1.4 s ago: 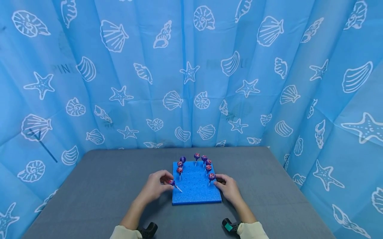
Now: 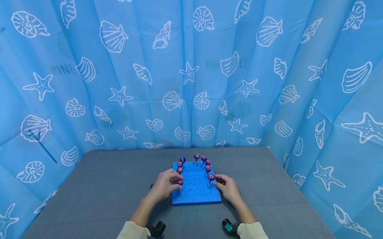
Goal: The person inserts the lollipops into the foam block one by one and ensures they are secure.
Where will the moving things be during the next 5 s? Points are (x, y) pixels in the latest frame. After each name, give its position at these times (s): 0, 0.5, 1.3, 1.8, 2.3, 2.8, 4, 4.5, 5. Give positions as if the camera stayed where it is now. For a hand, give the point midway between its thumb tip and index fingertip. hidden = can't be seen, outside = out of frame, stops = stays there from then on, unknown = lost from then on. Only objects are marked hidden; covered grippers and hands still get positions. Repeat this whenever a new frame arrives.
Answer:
purple and red wrapped lollipop: (152, 186) (152, 186) (152, 186) (152, 186) (152, 186) (152, 186) (156, 183) (158, 176) (161, 167)
left hand: (186, 183) (186, 182) (175, 177) (166, 177) (163, 179) (164, 183) (164, 181) (165, 174) (167, 167)

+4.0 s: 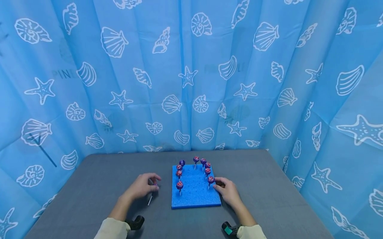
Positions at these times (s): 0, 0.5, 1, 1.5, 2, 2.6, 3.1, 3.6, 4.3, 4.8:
purple and red wrapped lollipop: (156, 185) (158, 177) (160, 169) (167, 165) (176, 169) (184, 174) (187, 178) (187, 179) stops
left hand: (163, 184) (165, 177) (166, 169) (172, 165) (181, 168) (188, 174) (192, 178) stops

